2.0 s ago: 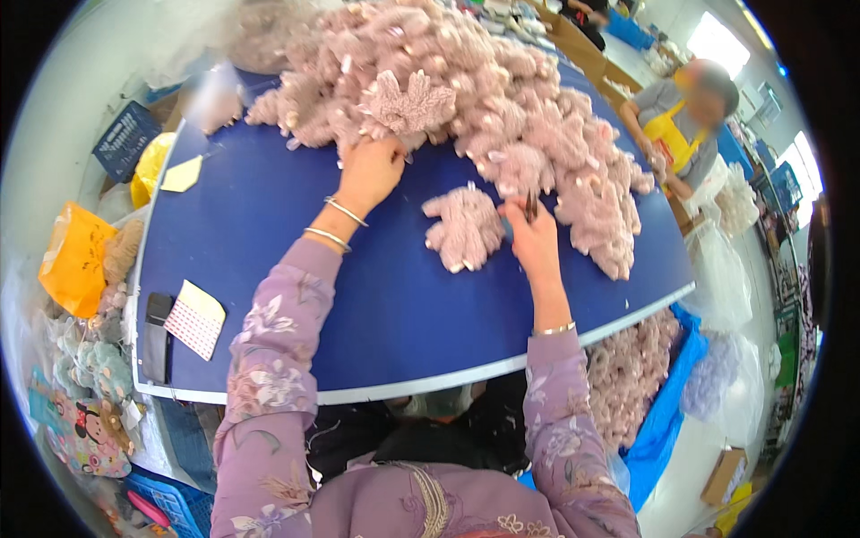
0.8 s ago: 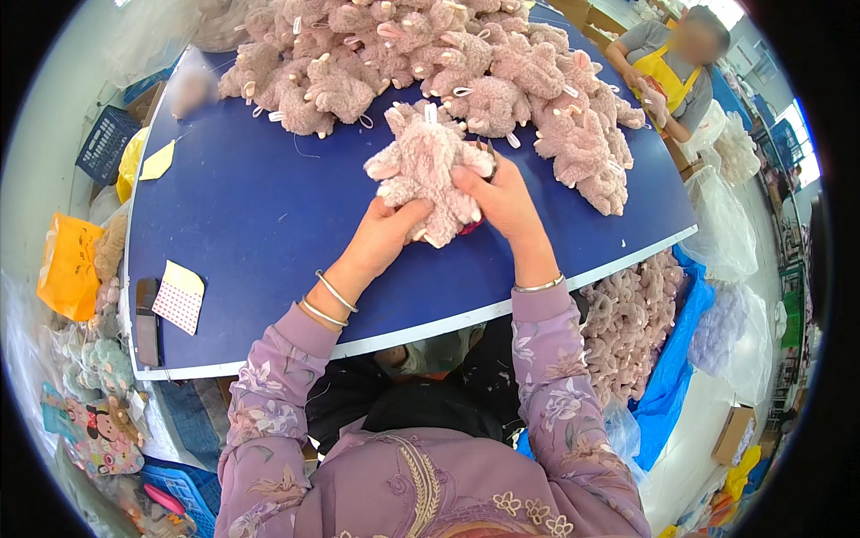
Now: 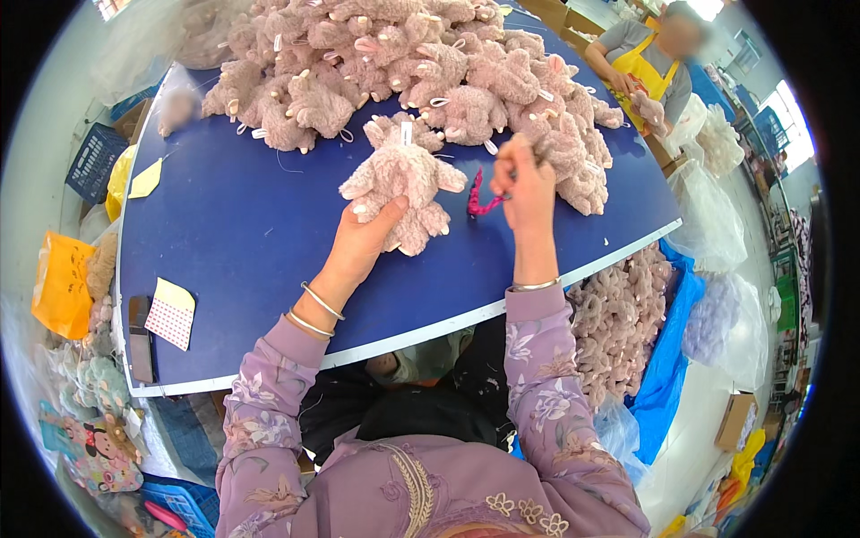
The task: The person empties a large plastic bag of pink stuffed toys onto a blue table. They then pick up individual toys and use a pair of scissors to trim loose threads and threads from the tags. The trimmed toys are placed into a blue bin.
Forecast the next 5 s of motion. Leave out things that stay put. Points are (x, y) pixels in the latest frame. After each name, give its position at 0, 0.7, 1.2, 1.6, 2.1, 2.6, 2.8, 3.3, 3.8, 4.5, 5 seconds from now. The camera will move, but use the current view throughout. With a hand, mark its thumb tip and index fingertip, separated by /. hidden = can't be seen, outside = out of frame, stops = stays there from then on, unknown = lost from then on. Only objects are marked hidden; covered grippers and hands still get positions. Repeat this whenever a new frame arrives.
thread snips with pink cord: (535, 159) (551, 160) (499, 177) (456, 193) (467, 178) (477, 164) (499, 151) (463, 171) (629, 191) (504, 156) (510, 162)
pink plush bunny: (403, 188) (413, 194) (391, 181) (392, 185) (396, 191) (397, 189) (396, 190) (389, 175) (635, 110) hidden hidden
pink plush bunny: (400, 130) (400, 130) (400, 130) (400, 130) (400, 130) (400, 130) (400, 130) (400, 130) (400, 130) (456, 165) (426, 174)
left hand: (402, 198)/(402, 179) (404, 211)/(402, 182) (385, 194)/(377, 169) (388, 199)/(379, 173) (395, 202)/(387, 179) (394, 196)/(395, 178) (385, 185)/(393, 173) (365, 171)/(379, 171) (354, 161)/(356, 160) (421, 195)/(426, 178) (409, 170)/(409, 157)
right hand: (509, 141)/(497, 147) (529, 146)/(525, 174) (484, 171)/(470, 202) (443, 183)/(438, 216) (445, 176)/(439, 211) (452, 169)/(452, 161) (482, 149)/(473, 161) (440, 180)/(435, 183) (651, 164)/(628, 143) (481, 158)/(477, 160) (478, 169)/(486, 160)

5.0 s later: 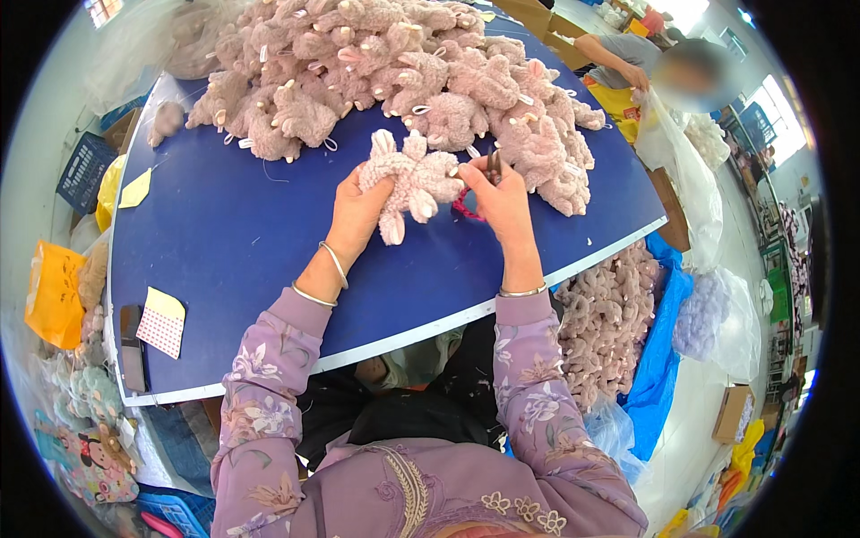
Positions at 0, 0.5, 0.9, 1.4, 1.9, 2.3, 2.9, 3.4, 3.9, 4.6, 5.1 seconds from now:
thread snips with pink cord: (492, 167) (485, 171) (510, 166) (435, 189) (641, 209) (632, 349) (607, 436) (593, 467) (612, 405) (619, 199) (404, 164)
pink plush bunny: (408, 180) (414, 187) (390, 170) (386, 172) (658, 173) hidden hidden hidden hidden hidden hidden
pink plush bunny: hidden hidden hidden hidden hidden (495, 141) (528, 254) (541, 326) hidden hidden hidden
clear plastic bag: (609, 434) (609, 434) (609, 434) (609, 434) (609, 434) (609, 434) (609, 434) (578, 459) (703, 275) (658, 291) (630, 295)
pink plush bunny: (269, 136) (269, 136) (269, 136) hidden hidden hidden hidden hidden hidden hidden (241, 116)
left hand: (392, 177)/(393, 164) (392, 180)/(396, 167) (369, 168)/(374, 153) (358, 172)/(365, 161) (335, 151)/(351, 155) (357, 161)/(367, 168) (351, 158)/(356, 159) (349, 155)/(353, 155) (371, 168)/(377, 172) (403, 194)/(406, 193) (310, 139)/(289, 112)
right hand: (460, 174)/(468, 166) (458, 175)/(455, 171) (485, 164)/(478, 170) (412, 206)/(420, 189) (663, 218)/(627, 193) (571, 155)/(581, 155) (613, 306)/(615, 298) (594, 457)/(586, 461) (766, 213)/(754, 221) (599, 191)/(593, 202) (384, 169)/(392, 179)

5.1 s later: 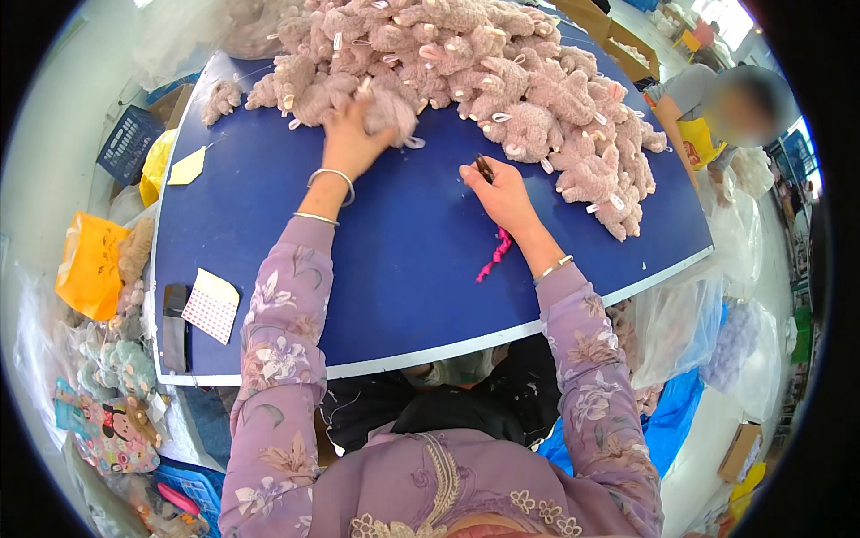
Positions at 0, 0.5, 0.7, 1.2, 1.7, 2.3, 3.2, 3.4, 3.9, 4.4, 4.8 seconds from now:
thread snips with pink cord: (484, 169) (506, 184) (502, 185) (511, 186) (520, 187) (506, 205) (495, 200) (506, 193) (633, 194) (506, 220) (508, 193)
pink plush bunny: (386, 114) (441, 182) (466, 189) (486, 205) (451, 192) (421, 169) (418, 175) (411, 176) (759, 185) hidden hidden
pink plush bunny: (322, 102) (437, 237) (445, 260) (463, 262) (463, 262) (463, 262) (463, 262) (463, 262) (463, 262) (454, 222) (456, 190)
left hand: (389, 132)/(369, 102) (418, 179)/(418, 175) (432, 191)/(443, 198) (441, 202)/(431, 174) (421, 184)/(423, 172) (392, 172)/(391, 156) (389, 170)/(383, 166) (383, 166)/(378, 163) (442, 231)/(429, 192) (441, 216)/(437, 191) (442, 194)/(441, 175)
right hand: (465, 172)/(471, 183) (490, 198)/(478, 149) (478, 199)/(472, 163) (506, 178)/(492, 178) (518, 164)/(490, 163) (477, 204)/(476, 195) (465, 215)/(484, 216) (472, 203)/(484, 199) (659, 173)/(617, 143) (497, 193)/(470, 202) (472, 198)/(474, 188)

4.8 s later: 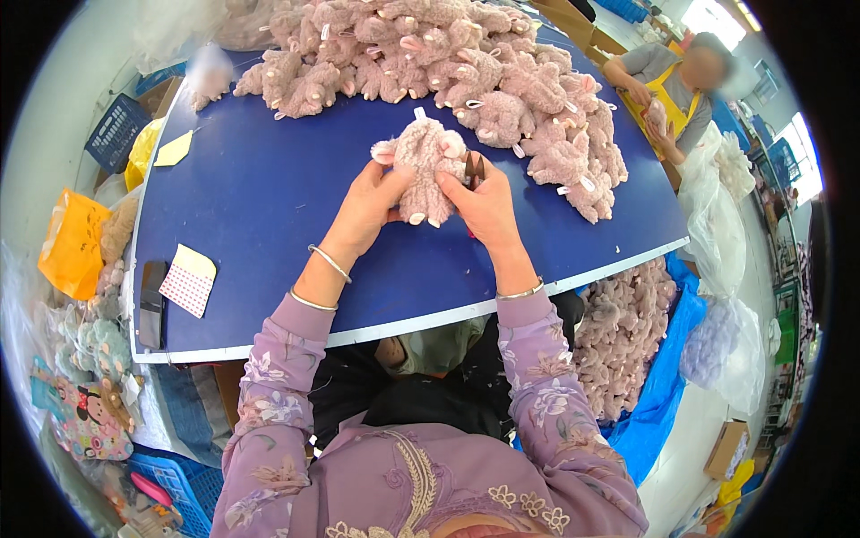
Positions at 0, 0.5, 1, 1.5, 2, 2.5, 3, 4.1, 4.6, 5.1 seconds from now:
thread snips with pink cord: (474, 171) (500, 165) (487, 170) (489, 165) (493, 170) (497, 174) (481, 175) (522, 163) (530, 163) (531, 175)
pink plush bunny: (423, 167) (404, 162) (413, 170) (419, 170) (753, 266) hidden hidden hidden hidden hidden
pink plush bunny: (558, 155) (558, 155) (558, 155) (558, 155) (558, 163) (450, 180) (421, 178) (446, 163) (478, 140) (680, 337)
pink plush bunny: (591, 195) (591, 195) (591, 195) (591, 195) (602, 185) (542, 181) (542, 181) (542, 181) (542, 181) (479, 189)
left hand: (410, 171)/(410, 156) (398, 167)/(402, 156) (368, 154)/(392, 160) (370, 155)/(399, 156) (383, 157)/(412, 169) (453, 226)/(432, 162) (403, 179)/(416, 164) (396, 178)/(399, 164) (380, 169)/(385, 161) (430, 200)/(428, 180)
right hand: (439, 175)/(442, 167) (483, 154)/(465, 160) (453, 174)/(453, 172) (460, 171)/(460, 179) (560, 178)/(580, 162) (470, 186)/(470, 187) (458, 175)/(449, 175) (490, 160)/(483, 161) (507, 172)/(499, 159) (512, 188)/(517, 181)

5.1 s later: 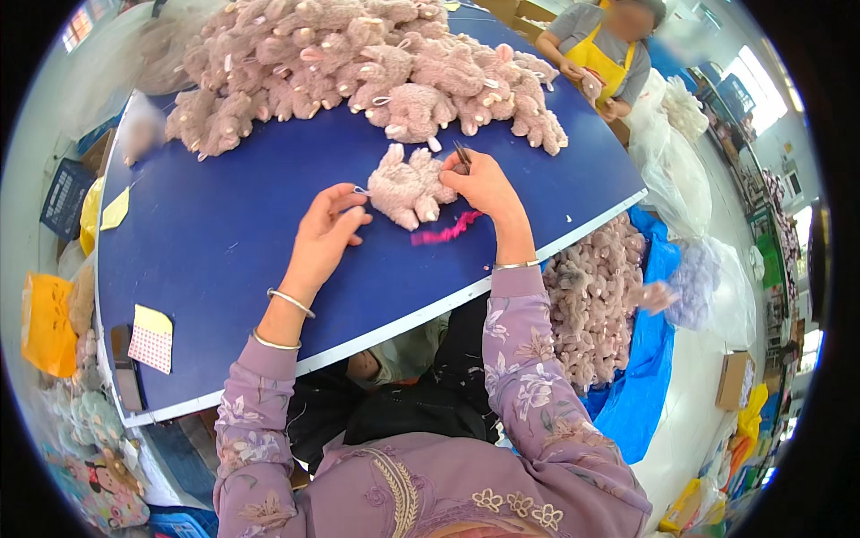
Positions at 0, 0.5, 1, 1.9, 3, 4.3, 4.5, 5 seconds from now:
thread snips with pink cord: (462, 160) (416, 172) (400, 192) (386, 203) (397, 202) (340, 222) (330, 239) hidden
pink plush bunny: (410, 187) (347, 191) (320, 179) (313, 186) hidden hidden hidden hidden
pink plush bunny: hidden (415, 112) (415, 112) (415, 112) (415, 112) (452, 231) (443, 244) (512, 250)
heap of pink plush bunnies: (343, 61) (343, 61) (343, 61) (343, 61) (343, 61) (434, 84) (448, 98) (445, 88)
left hand: (357, 210)/(354, 189) (328, 186)/(326, 173) (293, 176)/(297, 163) (292, 177)/(295, 162) (149, 64)/(162, 64) (325, 57)/(324, 49) (342, 61)/(344, 52) (215, 104)/(219, 99)
right hand: (445, 178)/(450, 169) (389, 187)/(389, 178) (363, 207)/(367, 193) (361, 214)/(365, 199) (373, 205)/(371, 206) (351, 234)/(351, 229) (342, 245)/(346, 240) (607, 165)/(605, 162)

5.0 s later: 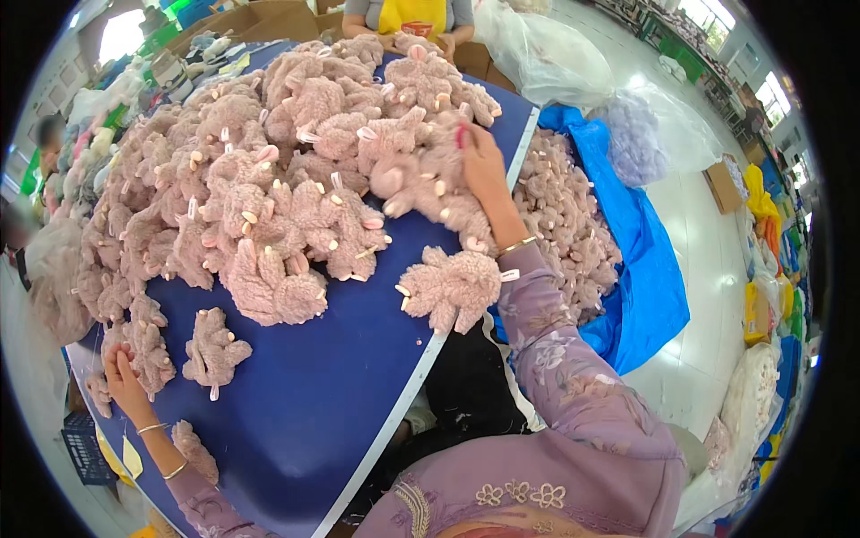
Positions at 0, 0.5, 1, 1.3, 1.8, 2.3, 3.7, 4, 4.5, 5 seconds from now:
thread snips with pink cord: hidden hidden hidden hidden hidden hidden (236, 403) (257, 385) (260, 391) (341, 346)
pink plush bunny: (195, 452) (195, 452) (195, 452) (195, 452) (195, 452) (218, 418) (223, 465) (224, 461) (235, 467) (202, 350)
pink plush bunny: (98, 393) (98, 393) (97, 376) (138, 261) (139, 257) hidden hidden hidden hidden hidden
pink plush bunny: (214, 351) (214, 351) (214, 351) (214, 351) (269, 387) (267, 475) stops
heap of pink plush bunnies: (269, 175) (262, 176) (205, 212) (237, 190) (245, 205) (250, 164) (179, 374) stops
left hand: (119, 352)/(119, 342) (93, 400)/(93, 396) (88, 376)/(87, 375) (119, 266)/(120, 257) (117, 272)/(121, 265) (218, 403)/(187, 396) (210, 441)/(193, 431) (217, 450)/(191, 424) (201, 439)/(189, 435) (192, 443)/(197, 438)
right hand: (467, 131)/(463, 125) (456, 118)/(451, 108) (459, 129)/(460, 118) (462, 133)/(460, 121) (445, 123)/(451, 118) (431, 112)/(423, 112) (232, 425)/(227, 406) (240, 406)/(235, 396) (245, 409)/(254, 408) (307, 342)/(273, 295)

